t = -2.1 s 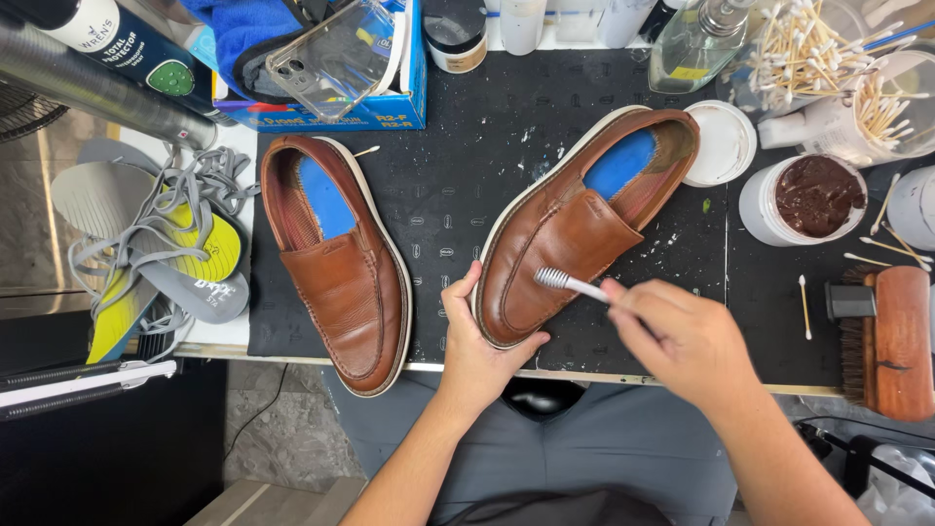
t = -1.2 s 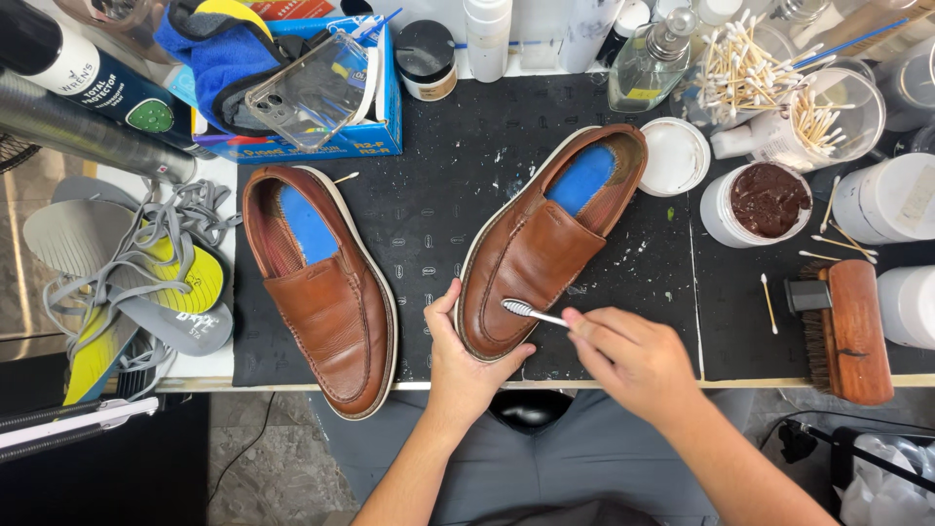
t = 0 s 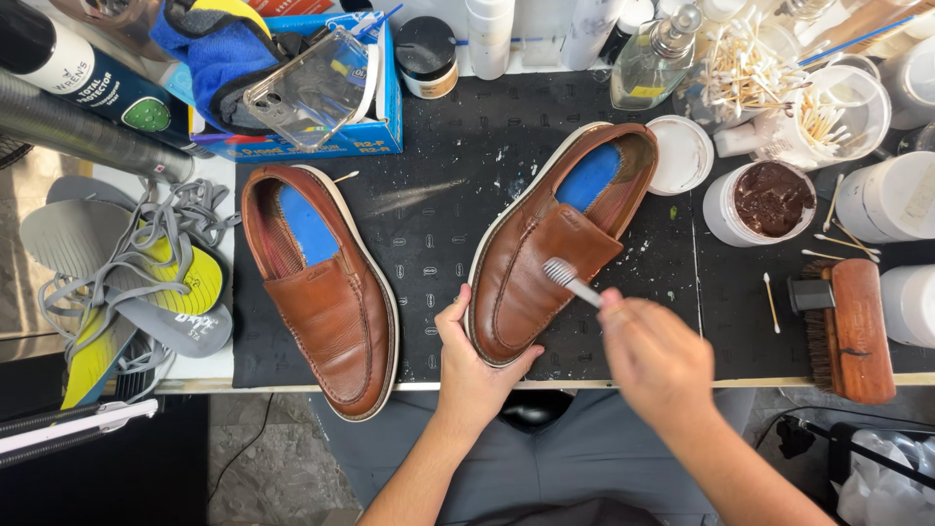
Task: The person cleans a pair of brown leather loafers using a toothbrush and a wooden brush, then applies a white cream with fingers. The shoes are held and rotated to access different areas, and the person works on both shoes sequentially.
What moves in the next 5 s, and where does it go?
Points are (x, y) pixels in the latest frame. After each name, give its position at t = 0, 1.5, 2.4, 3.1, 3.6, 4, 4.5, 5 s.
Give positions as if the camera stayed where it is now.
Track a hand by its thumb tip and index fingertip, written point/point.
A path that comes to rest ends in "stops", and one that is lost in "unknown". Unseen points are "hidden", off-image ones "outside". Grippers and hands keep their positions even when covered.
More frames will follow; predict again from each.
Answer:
brown leather loafer: (564, 243) (596, 250) (549, 270) (578, 285) (577, 278) (567, 277) (564, 278) (551, 268)
pink and white toothbrush: (602, 301) (663, 278) (780, 306) (844, 393) stops
wooden shoe brush: (855, 330) (855, 330) (855, 330) (899, 318) (642, 343) (679, 284) (736, 315) (748, 304)
left hand: (539, 352)/(463, 292) (544, 357)/(511, 318) (566, 424)/(460, 335) (588, 270)/(589, 264) (567, 240)/(577, 257) (549, 243)/(575, 254) (571, 264)/(537, 292) (546, 226)/(561, 248)
right hand: (612, 305)/(616, 310) (629, 329)/(626, 313) (722, 337)/(729, 309) (853, 325)/(900, 302) (617, 359)/(583, 337) (627, 314)/(612, 296) (738, 321)/(770, 272) (729, 328)/(768, 260)

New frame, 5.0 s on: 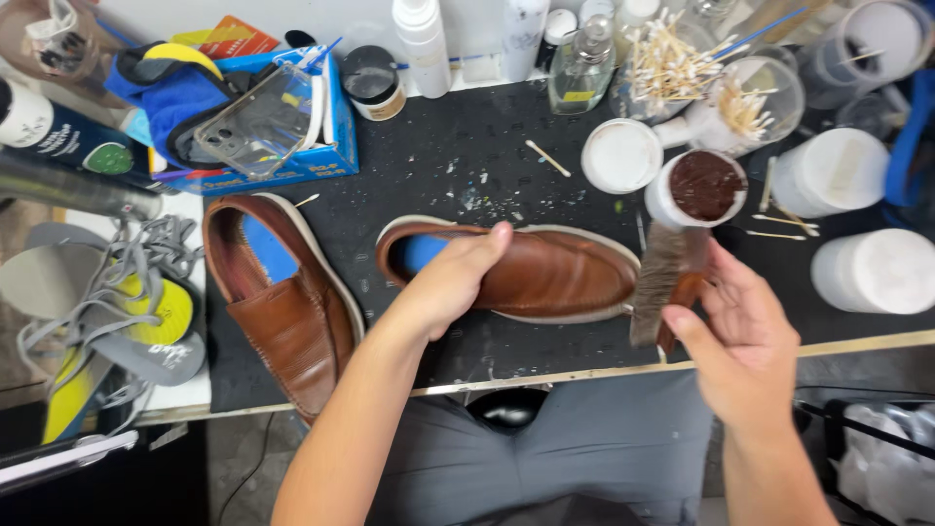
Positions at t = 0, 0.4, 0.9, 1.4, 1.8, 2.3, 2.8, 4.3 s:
brown leather loafer: (514, 272) (444, 274) (504, 259) (502, 266) (495, 268) (501, 262) (501, 274) (499, 276)
wooden shoe brush: (672, 289) (595, 248) (558, 291) (531, 308) (625, 278) (809, 309) (800, 309) (800, 309)
left hand: (502, 232)/(526, 254) (424, 279)/(462, 267) (475, 273)/(523, 263) (472, 271)/(529, 261) (458, 278)/(511, 248) (490, 280)/(509, 249) (526, 293)/(525, 281) (472, 299)/(522, 278)
right hand: (673, 316)/(702, 250) (578, 293)/(548, 265) (567, 316)/(529, 299) (549, 337)/(514, 322) (610, 321)/(575, 305) (776, 339)/(766, 292) (704, 347)/(698, 325) (514, 329)/(541, 259)

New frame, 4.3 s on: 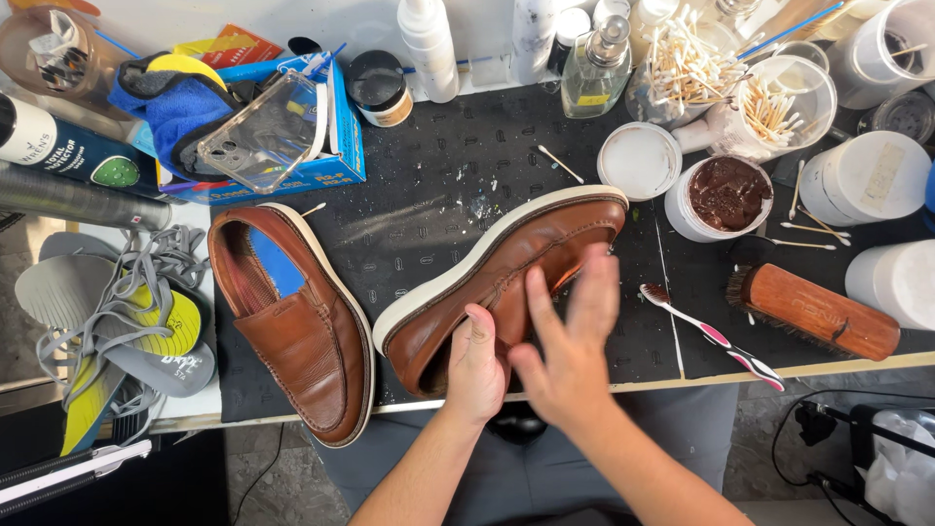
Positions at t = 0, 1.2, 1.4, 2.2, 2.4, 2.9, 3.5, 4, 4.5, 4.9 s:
brown leather loafer: (500, 283) (500, 273) (497, 277) (499, 280) (494, 272) (502, 313) (485, 310) (507, 306) stops
left hand: (472, 309)/(523, 284) (406, 306)/(521, 264) (387, 309)/(512, 269) (418, 249)/(485, 244) (504, 280)/(506, 264) (511, 320)/(500, 284) (457, 270)/(470, 260) (467, 286)/(482, 278) (470, 288)/(486, 278) (506, 335)/(497, 276)
right hand: (516, 341)/(542, 266) (494, 375)/(497, 296) (520, 381)/(487, 345) (694, 341)/(704, 329) (709, 349)/(717, 329) (668, 332)/(681, 297) (516, 341)/(503, 275) (512, 282)/(524, 281) (510, 269)/(522, 280) (519, 276)/(541, 289)

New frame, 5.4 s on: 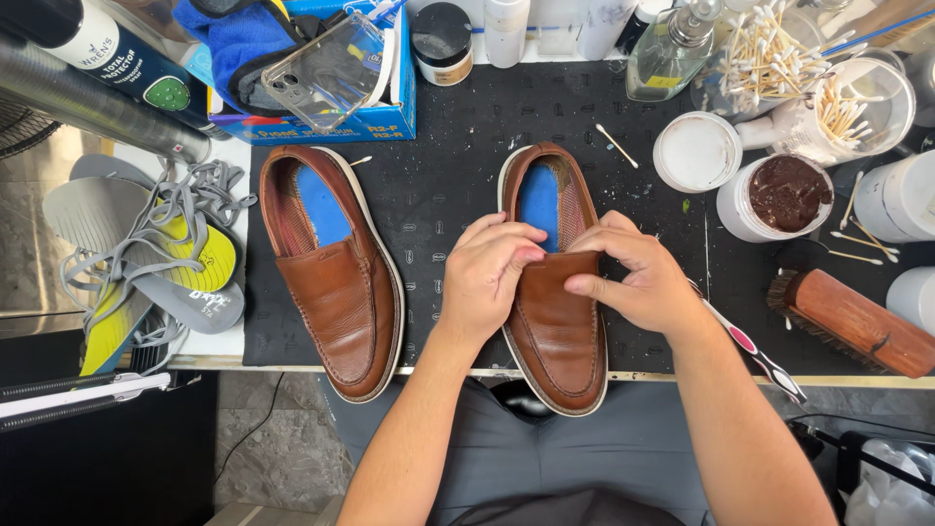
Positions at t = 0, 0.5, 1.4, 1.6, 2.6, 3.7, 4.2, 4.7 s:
brown leather loafer: (554, 278) (555, 278) (559, 275) (561, 276) (562, 273) (536, 252) (573, 243) (578, 240)
pink and white toothbrush: (742, 339) (742, 339) (742, 339) (742, 339) (742, 339) (882, 269) (850, 251) (848, 252)
left hand: (542, 248)/(541, 247) (551, 255)/(547, 249) (558, 284)/(548, 260) (568, 274)/(540, 263) (564, 258)/(555, 251) (534, 352)/(446, 249) (563, 348)/(514, 263) (566, 323)/(506, 251)
right hand: (566, 292)/(567, 265) (587, 253)/(583, 256) (598, 249)/(583, 255) (595, 249)/(583, 253) (586, 244)/(589, 234) (892, 278)/(891, 251) (864, 259)/(864, 246) (863, 263)/(868, 252)

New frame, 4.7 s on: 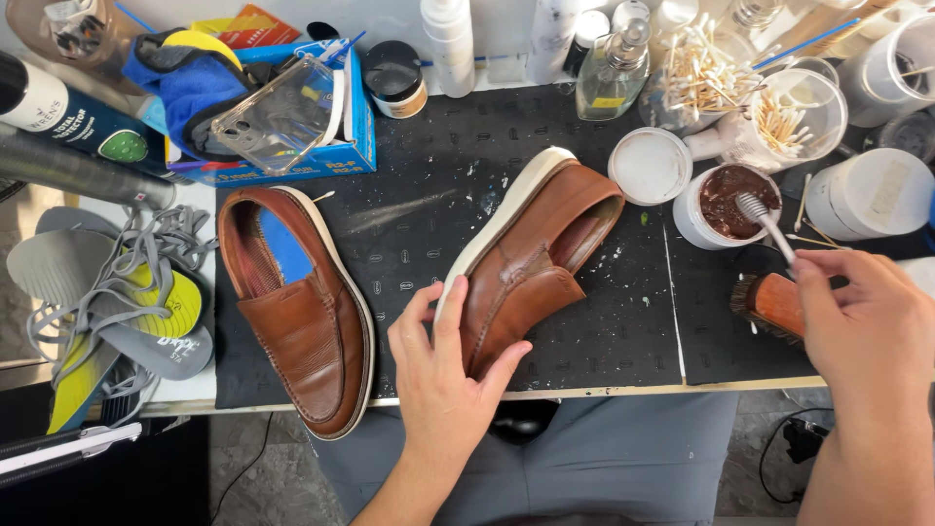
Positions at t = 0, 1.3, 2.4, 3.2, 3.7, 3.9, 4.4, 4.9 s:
pink and white toothbrush: (790, 256) (614, 333) (613, 326) (601, 312) (593, 330) (610, 335) (599, 316) (584, 304)
left hand: (523, 345)/(455, 279) (512, 334)/(462, 279) (478, 332)/(458, 282) (466, 325)/(443, 273) (530, 343)/(453, 278) (525, 343)/(449, 276) (528, 345)/(449, 275) (536, 362)/(446, 274)
right hand: (804, 266)/(808, 254) (593, 343)/(606, 329) (590, 338)/(602, 328) (592, 316)/(602, 310) (588, 331)/(600, 320) (599, 338)/(612, 332) (591, 316)/(604, 309) (574, 312)/(586, 305)

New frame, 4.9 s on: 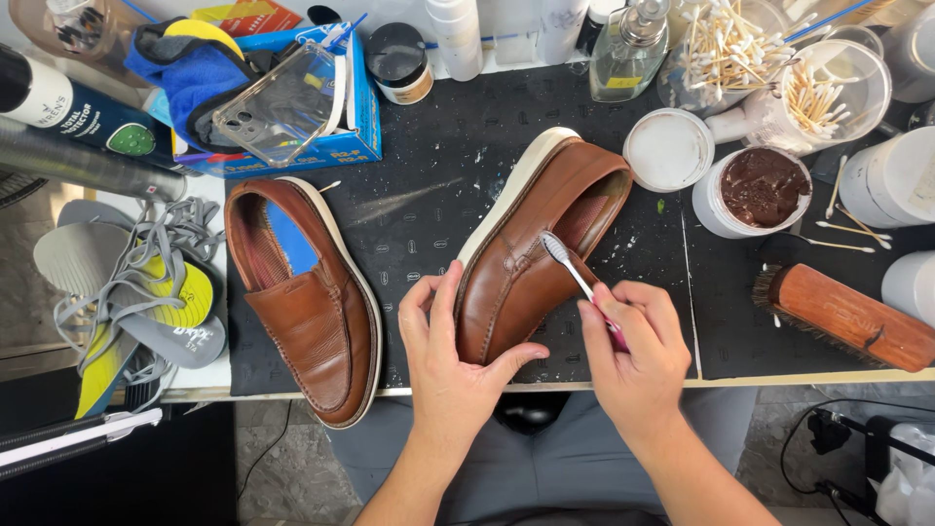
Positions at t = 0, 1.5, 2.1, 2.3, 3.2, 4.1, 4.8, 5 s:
brown leather loafer: (535, 245) (531, 249) (537, 248) (541, 249) (551, 248) (542, 247) (555, 247) (555, 250)
pink and white toothbrush: (596, 298) (587, 272) (591, 256) (611, 260) (683, 285) (756, 266) (847, 257) (774, 296)
left hand: (546, 356)/(453, 266) (472, 255)/(505, 217) (451, 271)/(516, 230) (533, 273)/(519, 239) (576, 282)/(563, 225) (550, 243)/(550, 226) (557, 246)/(552, 226) (558, 251)/(556, 229)
right hand: (586, 305)/(599, 298) (593, 276)/(595, 268) (593, 262)/(599, 256) (610, 269)/(617, 258) (675, 292)/(683, 273) (751, 275)/(760, 262) (838, 261)/(849, 260) (768, 303)/(778, 285)

